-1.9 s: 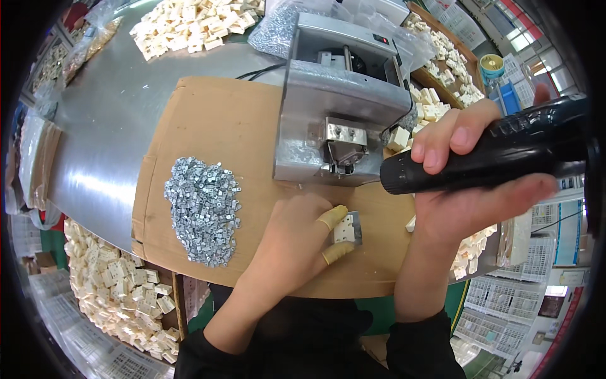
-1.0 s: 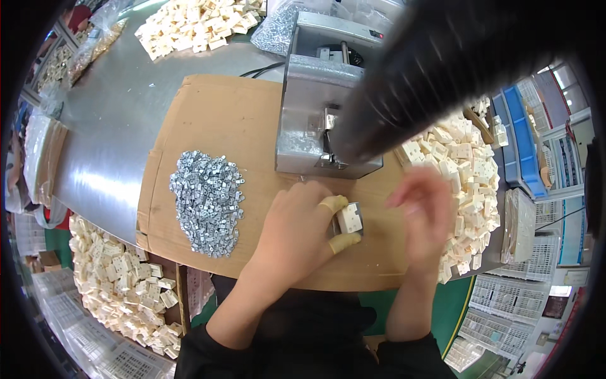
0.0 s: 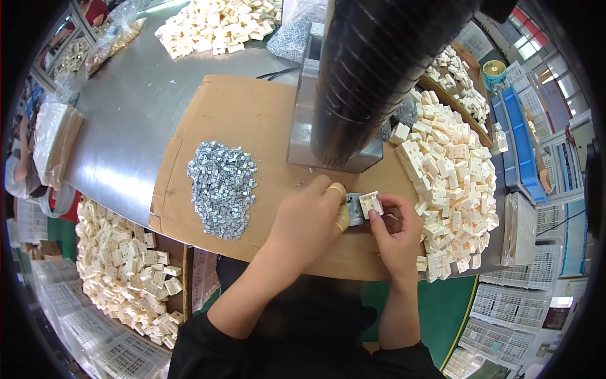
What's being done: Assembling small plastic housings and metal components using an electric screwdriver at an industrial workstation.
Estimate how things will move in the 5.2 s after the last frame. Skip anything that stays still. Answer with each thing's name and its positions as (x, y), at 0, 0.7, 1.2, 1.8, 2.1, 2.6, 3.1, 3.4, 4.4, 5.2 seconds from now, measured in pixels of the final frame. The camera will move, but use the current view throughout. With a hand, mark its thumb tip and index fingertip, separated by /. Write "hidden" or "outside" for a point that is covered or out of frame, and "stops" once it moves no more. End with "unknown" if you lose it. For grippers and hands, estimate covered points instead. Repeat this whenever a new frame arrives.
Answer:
black electric screwdriver: (379, 62) (379, 62) (379, 62) (379, 62) (379, 62) (379, 62) (389, 24) (471, 93) (472, 165) (454, 165)
cream plastic housing: (370, 204) (368, 204) (366, 202) (365, 201) (362, 203) (346, 206) (348, 207) (343, 210) stops
left hand: (337, 206)/(334, 201) (342, 201)/(342, 193) (342, 202)/(343, 192) (343, 202)/(343, 193) (341, 202)/(343, 193) (320, 222)/(331, 191) (344, 229)/(345, 187) (341, 230)/(348, 187) (342, 223)/(336, 184) (341, 221)/(341, 192)
right hand: (370, 213)/(377, 198) (369, 213)/(373, 198) (365, 211)/(371, 195) (364, 208)/(373, 197) (359, 212)/(370, 198) (343, 224)/(351, 209) (278, 43)/outside (524, 91)/(467, 28) (509, 210)/(477, 103) (479, 204)/(452, 116)

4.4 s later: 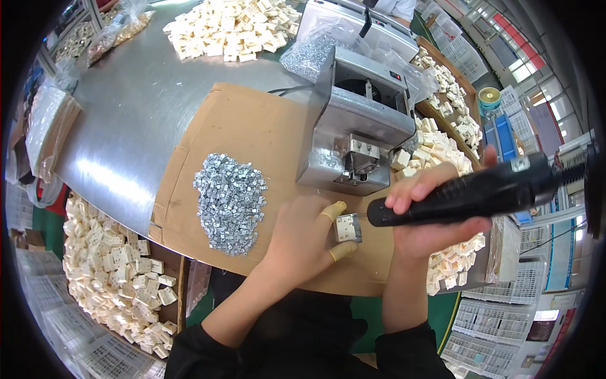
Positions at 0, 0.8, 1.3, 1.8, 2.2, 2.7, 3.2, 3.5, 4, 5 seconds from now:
black electric screwdriver: (469, 196) (454, 196) (454, 188) (446, 173) (434, 146) (508, 174) stops
cream plastic housing: (346, 227) (344, 229) (345, 229) (348, 231) (356, 224) (311, 241) hidden hidden hidden hidden
cream plastic housing: hidden hidden hidden hidden hidden hidden hidden (447, 200) (421, 242) (360, 206)
left hand: (343, 242)/(341, 206) (342, 240)/(345, 213) (344, 239)/(344, 215) (346, 234)/(336, 224) (341, 229)/(336, 227) (313, 246)/(302, 224) (131, 273)/(118, 266) (234, 211)/(235, 198) (256, 189)/(261, 187) (339, 218)/(340, 205)
right hand: (500, 239)/(478, 142) (476, 234)/(455, 151) (469, 225)/(442, 140) (447, 217)/(422, 134) (413, 180)/(401, 136) (456, 188)/(446, 171) (427, 190)/(433, 180) (443, 207)/(452, 209) (412, 249)/(419, 244) (358, 213)/(363, 198)

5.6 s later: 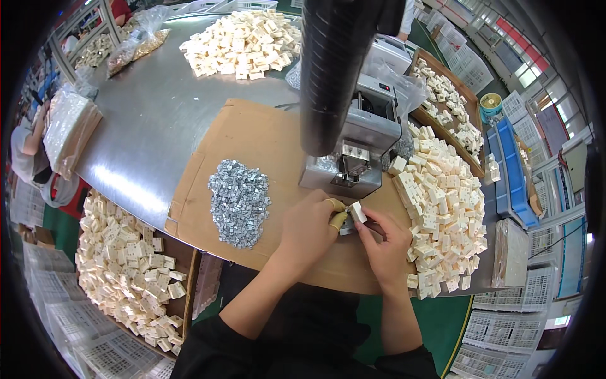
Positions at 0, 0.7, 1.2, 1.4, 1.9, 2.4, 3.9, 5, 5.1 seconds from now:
black electric screwdriver: (336, 62) (336, 62) (474, 122) (453, 130) (454, 159) (447, 183) (363, 26) stops
cream plastic housing: (357, 212) (344, 217) (350, 218) (349, 217) (346, 218) (346, 218) (348, 220) hidden hidden
left hand: (341, 214)/(339, 208) (332, 237)/(329, 203) (352, 231)/(349, 208) (351, 230)/(344, 208) (350, 229)/(345, 205) (349, 229)/(343, 204) (350, 224)/(342, 209) (215, 168)/(211, 159) (219, 164)/(217, 156)
right hand: (358, 225)/(363, 209) (398, 198)/(416, 147) (484, 119)/(459, 76) (477, 144)/(420, 98) (473, 184)/(452, 113) (459, 207)/(450, 148) (425, 188)/(433, 152) (381, 250)/(392, 233) (380, 253)/(391, 236)

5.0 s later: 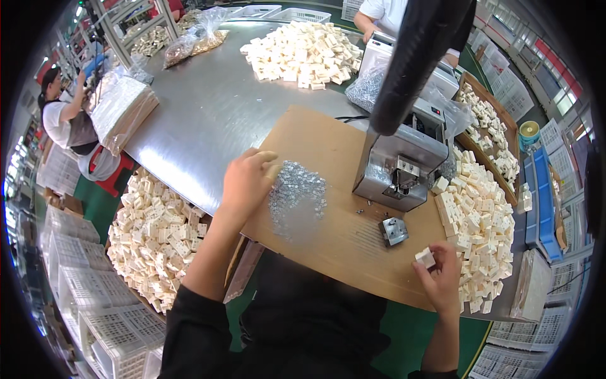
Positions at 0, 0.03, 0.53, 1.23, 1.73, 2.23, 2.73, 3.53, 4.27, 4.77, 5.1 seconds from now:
cream plastic housing: (425, 258) (426, 262) (425, 250) (419, 230) (413, 220) (403, 215) (403, 217) (401, 222) (403, 230) (393, 229) (395, 229)
small metal jig block: (394, 230) (394, 230) (394, 230) (394, 230) (394, 232) (400, 233) (400, 234) (401, 233) (401, 231) (401, 220) (401, 220)
left hand: (274, 167)/(271, 158) (279, 164)/(277, 156) (288, 162)/(285, 160) (347, 232)/(351, 223) (386, 222)/(385, 214) (387, 224)/(386, 219) (389, 227)/(387, 219) (383, 228)/(384, 221) (386, 227)/(387, 218) (380, 244)/(384, 212) (387, 252)/(392, 211)
right hand: (416, 262)/(429, 248) (416, 265)/(428, 250) (416, 255)/(419, 240) (420, 231)/(415, 221) (415, 215)/(415, 200) (408, 221)/(412, 215) (405, 226)/(409, 211) (402, 230)/(405, 216) (401, 234)/(403, 220) (395, 243)/(398, 227) (403, 244)/(404, 233)

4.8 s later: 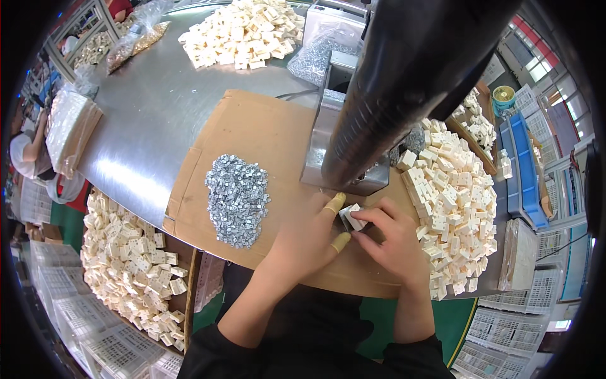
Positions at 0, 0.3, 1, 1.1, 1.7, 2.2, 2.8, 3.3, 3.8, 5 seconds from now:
black electric screwdriver: (407, 76) (407, 76) (416, 60) (470, 99) (472, 139) (469, 132) (484, 214) (478, 215) (469, 210) (469, 212)
left hand: (341, 235)/(341, 199) (350, 243)/(349, 197) (354, 228)/(354, 200) (348, 232)/(346, 202) (353, 232)/(346, 211) (349, 235)/(339, 206) (354, 235)/(350, 208) stops
right hand: (359, 232)/(359, 215) (367, 233)/(367, 222) (319, 183)/outside (489, 116)/outside (511, 155)/(478, 81) (503, 155)/(450, 69) (508, 255)/(499, 144) (506, 260)/(495, 148) (493, 253)/(481, 144) (487, 254)/(473, 139)

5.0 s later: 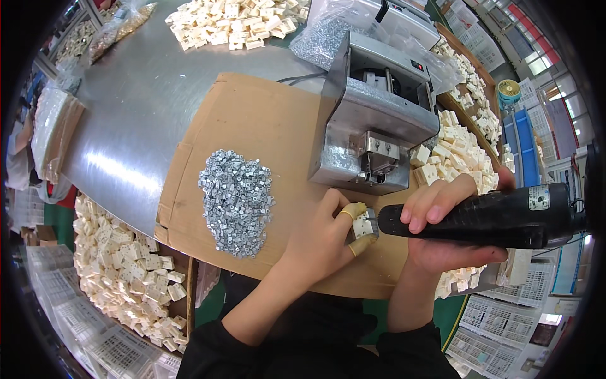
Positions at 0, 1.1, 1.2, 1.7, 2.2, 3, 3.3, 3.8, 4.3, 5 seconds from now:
black electric screwdriver: (485, 220) (486, 227) (485, 227) (484, 228) (483, 227) (485, 223) (486, 219) (483, 220) (478, 202) (467, 173)
left hand: (364, 235)/(359, 208) (366, 236)/(361, 208) (365, 236)/(361, 208) (365, 237)/(361, 209) (364, 238)/(361, 210) (361, 239)/(362, 208) (364, 238)/(362, 210) (368, 237)/(365, 210) (363, 236)/(358, 213) (357, 230)/(353, 220)
right hand: (508, 276)/(504, 153) (501, 292)/(510, 161) (501, 292)/(511, 160) (503, 292)/(512, 159) (501, 291)/(513, 159) (510, 283)/(512, 164) (514, 273)/(515, 162) (509, 276)/(508, 162) (495, 250)/(466, 139) (470, 239)/(430, 130)

